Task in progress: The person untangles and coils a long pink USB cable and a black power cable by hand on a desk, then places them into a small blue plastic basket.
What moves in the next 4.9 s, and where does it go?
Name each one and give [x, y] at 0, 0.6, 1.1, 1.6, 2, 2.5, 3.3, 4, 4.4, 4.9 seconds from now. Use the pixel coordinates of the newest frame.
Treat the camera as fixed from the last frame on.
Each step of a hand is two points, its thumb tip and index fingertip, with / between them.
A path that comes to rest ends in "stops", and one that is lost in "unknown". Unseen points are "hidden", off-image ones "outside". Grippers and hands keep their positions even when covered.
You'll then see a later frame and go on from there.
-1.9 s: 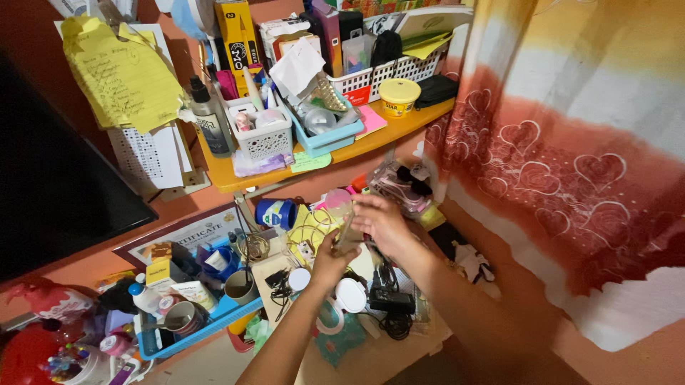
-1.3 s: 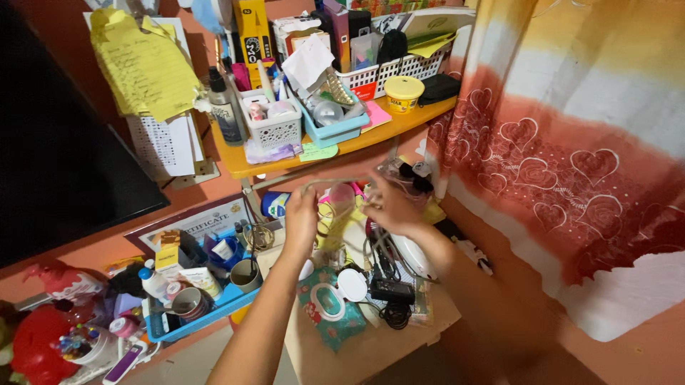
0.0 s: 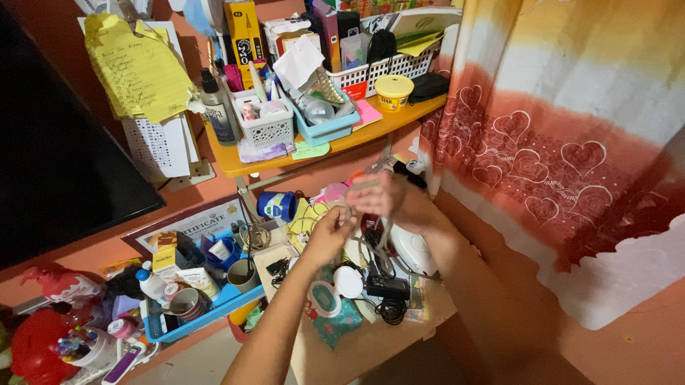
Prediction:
grey braided iron cord: [359, 219] [353, 165] [351, 202] [389, 149] [429, 162] [361, 196] [360, 193] [344, 207] [348, 249] [331, 264]
left hand: [357, 219]/[356, 216] [300, 188]/[302, 186] [340, 197]/[342, 185] [322, 218]/[318, 219] [296, 206]/[299, 209] [359, 217]/[361, 219] [329, 220]/[323, 225] [314, 232]/[315, 242] [305, 223]/[316, 221] [322, 236]/[332, 229]
right hand: [383, 169]/[355, 185] [415, 166]/[394, 164] [354, 214]/[341, 171] [455, 107]/[451, 113] [455, 127]/[449, 128] [373, 171]/[363, 169] [393, 163]/[396, 154] [371, 197]/[369, 195] [356, 237]/[349, 230] [353, 268]/[341, 255]

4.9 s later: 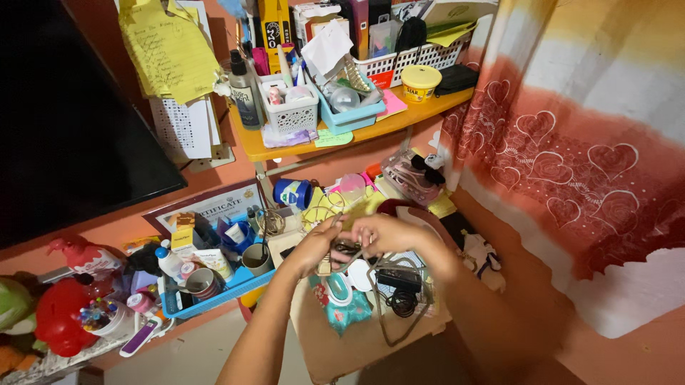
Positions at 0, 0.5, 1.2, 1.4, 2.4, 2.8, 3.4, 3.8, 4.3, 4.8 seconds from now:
grey braided iron cord: [345, 251] [345, 240] [345, 237] [353, 242] [340, 221] [325, 215] [339, 213] [327, 209] [312, 193] [346, 239]
left hand: [338, 224]/[347, 218] [343, 214]/[367, 222] [342, 215]/[345, 206] [364, 237]/[360, 215] [328, 197]/[316, 177] [334, 203]/[319, 187] [318, 193]/[346, 188] [331, 192]/[318, 168] [331, 182]/[304, 156] [357, 226]/[363, 239]
right hand: [367, 257]/[356, 243] [357, 209]/[357, 206] [364, 271]/[350, 260] [381, 267]/[369, 253] [366, 237]/[358, 233] [373, 230]/[371, 224] [351, 196]/[345, 200] [360, 253]/[355, 246] [360, 250]/[357, 232] [369, 213]/[362, 208]

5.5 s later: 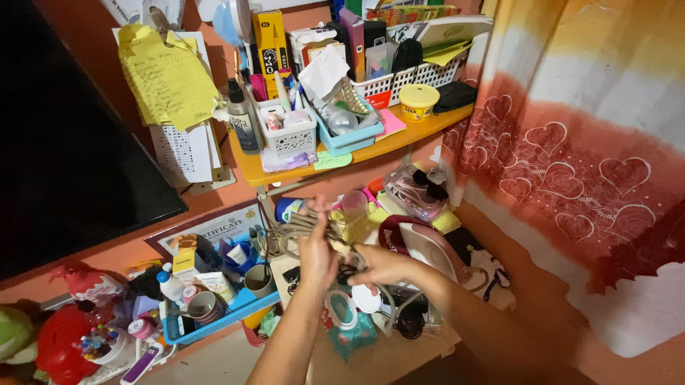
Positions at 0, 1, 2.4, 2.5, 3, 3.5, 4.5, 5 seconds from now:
grey braided iron cord: [316, 229] [323, 220] [326, 245] [322, 242] [344, 232] [335, 213] [385, 251] [389, 251]
left hand: [321, 213]/[318, 200] [351, 230]/[325, 175] [337, 225]/[352, 226] [331, 221]/[346, 223] [347, 219]/[377, 220] [361, 209]/[361, 213] [399, 276]/[392, 275] [403, 256]/[405, 256]
right hand: [352, 282]/[346, 264] [378, 271]/[357, 262] [386, 292]/[360, 272] [382, 263]/[366, 248] [359, 215]/[357, 205] [379, 274]/[380, 269] [406, 260]/[382, 233] [403, 257]/[392, 241]

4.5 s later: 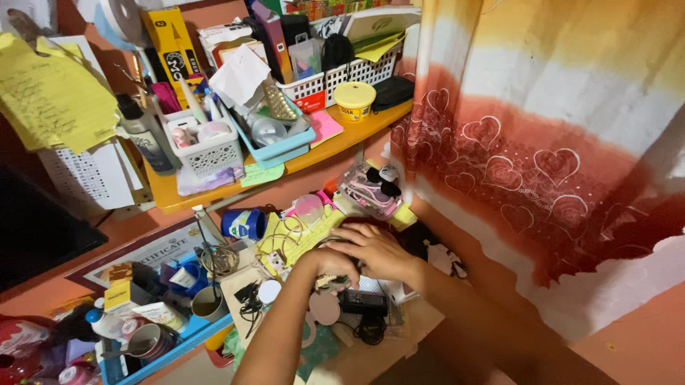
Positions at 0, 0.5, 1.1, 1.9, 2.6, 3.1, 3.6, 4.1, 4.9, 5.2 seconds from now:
grey braided iron cord: [337, 262] [343, 260] [358, 239] [357, 239] [364, 236] [363, 235] [363, 223] [365, 217] [378, 215] [379, 217]
left hand: [355, 286]/[349, 285] [354, 266]/[358, 265] [342, 233]/[338, 233] [343, 236]/[344, 231] [363, 251]/[359, 233] [360, 245]/[354, 235] [368, 245]/[358, 220] [364, 226]/[353, 206] [375, 233]/[369, 217] [373, 230]/[371, 221]
right hand: [360, 270]/[330, 245] [359, 264]/[347, 249] [366, 241]/[362, 233] [361, 244]/[362, 233] [371, 246]/[363, 235] [362, 253]/[364, 230] [366, 227]/[364, 215] [369, 214]/[367, 210] [382, 217]/[376, 211] [382, 216]/[380, 208]

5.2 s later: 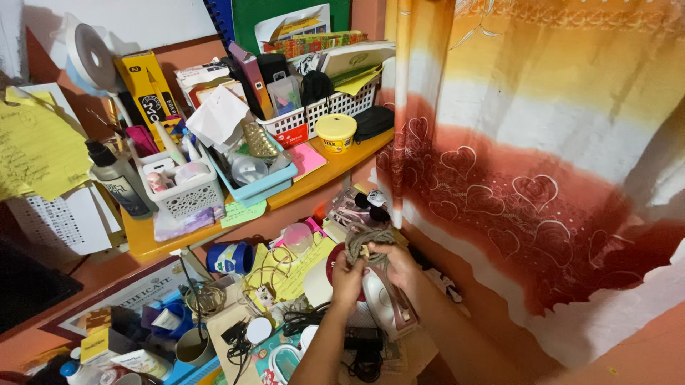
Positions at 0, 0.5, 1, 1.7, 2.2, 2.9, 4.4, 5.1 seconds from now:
grey braided iron cord: [368, 245] [369, 243] [366, 244] [348, 249] [361, 264] [367, 286] [244, 348] outside
white and pink clothes iron: [386, 301] [386, 301] [386, 301] [386, 301] [386, 301] [391, 301] outside outside
left hand: [363, 260]/[360, 250] [369, 255]/[362, 249] [366, 255]/[358, 250] [341, 256]/[329, 256] [361, 276]/[357, 252] [367, 287]/[359, 275] outside/[237, 373] outside
right hand: [370, 244]/[369, 236] [369, 244]/[370, 233] [366, 246]/[377, 232] [356, 257]/[368, 240] [367, 271]/[361, 257] [391, 285]/[392, 293] [264, 340]/[254, 341] outside

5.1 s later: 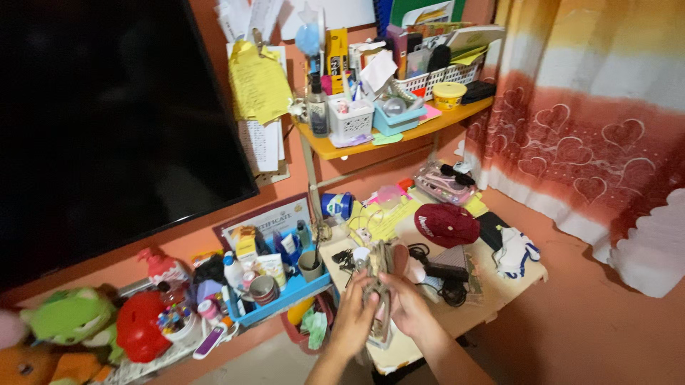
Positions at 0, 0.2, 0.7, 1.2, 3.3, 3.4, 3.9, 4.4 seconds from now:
grey braided iron cord: [376, 283] [402, 289] [459, 308] [474, 335] hidden hidden hidden [412, 315]
white and pink clothes iron: [383, 299] [411, 309] [482, 309] [492, 342] hidden hidden hidden [419, 336]
left hand: [375, 294]/[370, 280] [399, 306]/[393, 290] [456, 336]/[453, 312] [464, 365]/[463, 339] [421, 347]/[421, 336] [421, 348]/[421, 337] [424, 336]/[420, 328] [420, 327]/[404, 312]
right hand: [384, 275]/[373, 271] [411, 289]/[398, 284] [464, 313]/[459, 304] [477, 340]/[470, 331] [356, 304]/[350, 302] [365, 303]/[359, 301] [411, 312]/[405, 310] [416, 314]/[421, 303]

